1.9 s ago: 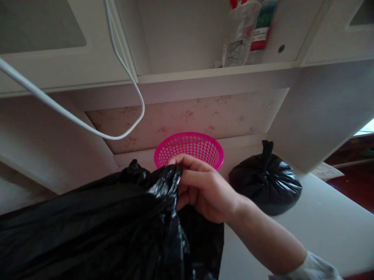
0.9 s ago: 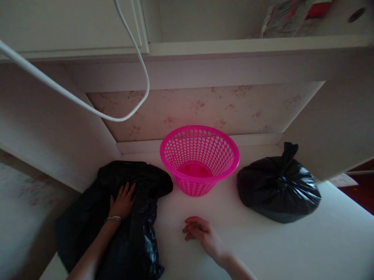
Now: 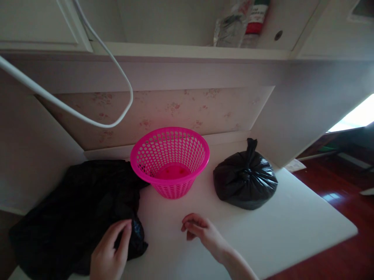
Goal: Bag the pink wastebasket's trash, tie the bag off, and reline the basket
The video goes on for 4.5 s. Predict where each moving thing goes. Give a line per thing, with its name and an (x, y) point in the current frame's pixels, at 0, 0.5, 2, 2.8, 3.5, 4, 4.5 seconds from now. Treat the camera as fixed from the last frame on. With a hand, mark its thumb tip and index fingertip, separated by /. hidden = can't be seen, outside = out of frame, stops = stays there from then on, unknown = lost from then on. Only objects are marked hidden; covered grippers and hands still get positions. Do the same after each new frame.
pink wastebasket: (171, 162) (171, 162) (180, 195) (170, 181) (176, 189) (178, 195) (176, 196)
black bag filled with trash: (245, 179) (244, 179) (163, 142) (170, 181) (171, 192) (171, 192) (178, 193)
left hand: (131, 227)/(132, 221) (162, 234)/(164, 223) (136, 186)/(136, 178) (134, 193)/(136, 176) (129, 217)/(135, 206) (159, 241)/(161, 231) unknown
right hand: (186, 222)/(184, 224) (241, 171)/(249, 160) (193, 94)/(185, 95) (187, 167)/(181, 165) (218, 208)/(214, 210) (231, 185)/(229, 188) (193, 176)/(184, 163)

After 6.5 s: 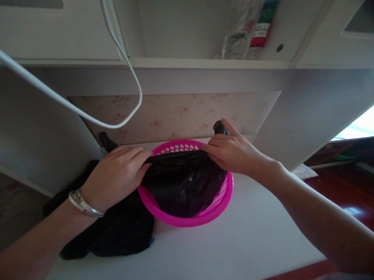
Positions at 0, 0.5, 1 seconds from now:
black bag filled with trash: (183, 182) (182, 194) (187, 203)
right hand: (210, 155)/(196, 152) (252, 194)/(236, 196) (241, 209)/(242, 215)

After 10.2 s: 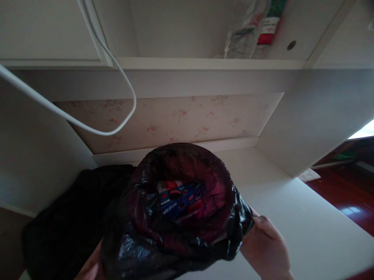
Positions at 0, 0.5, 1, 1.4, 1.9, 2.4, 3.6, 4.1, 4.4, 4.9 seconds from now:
black bag filled with trash: (178, 206) (184, 194) (180, 199) (177, 193) (173, 193) (173, 190) (182, 193) (179, 190) (177, 191) (181, 189)
right hand: (247, 216)/(239, 206) (270, 184)/(267, 185) (231, 173)/(224, 166) (231, 164)/(229, 160) (237, 145)/(237, 135) (220, 141)/(217, 130) (283, 176)/(276, 168) (314, 159)/(321, 145) (278, 167)/(274, 133) (310, 139)/(280, 139)

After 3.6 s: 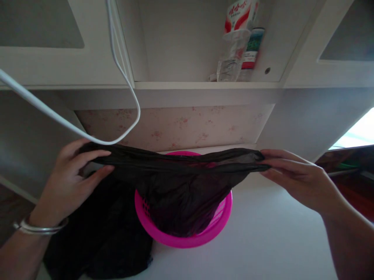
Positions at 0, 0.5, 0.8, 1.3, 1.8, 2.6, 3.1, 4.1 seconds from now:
black bag filled with trash: (182, 189) (179, 187) (178, 188) (183, 185) (181, 189) (184, 197) stops
right hand: (262, 170)/(257, 164) (281, 155)/(287, 145) (256, 162)/(254, 136) (274, 140)/(255, 141) (230, 131)/(221, 143) (208, 143)/(206, 140) (211, 151)/(214, 148) (199, 153)/(213, 136)

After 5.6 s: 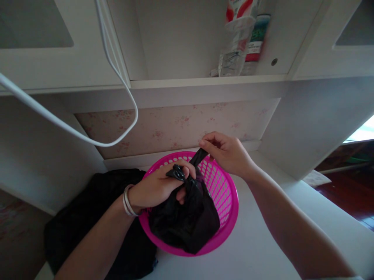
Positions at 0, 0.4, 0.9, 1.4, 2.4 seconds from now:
black bag filled with trash: (185, 214) (182, 206) (182, 214) (187, 213) (182, 203)
left hand: (191, 169)/(195, 176) (179, 156)/(181, 165) (180, 174)/(187, 176) (174, 189)/(195, 184) (150, 190)/(163, 189)
right hand: (199, 142)/(201, 148) (200, 139)/(204, 149) (186, 185)/(186, 178) (194, 171)/(188, 174) (217, 171)/(216, 173)

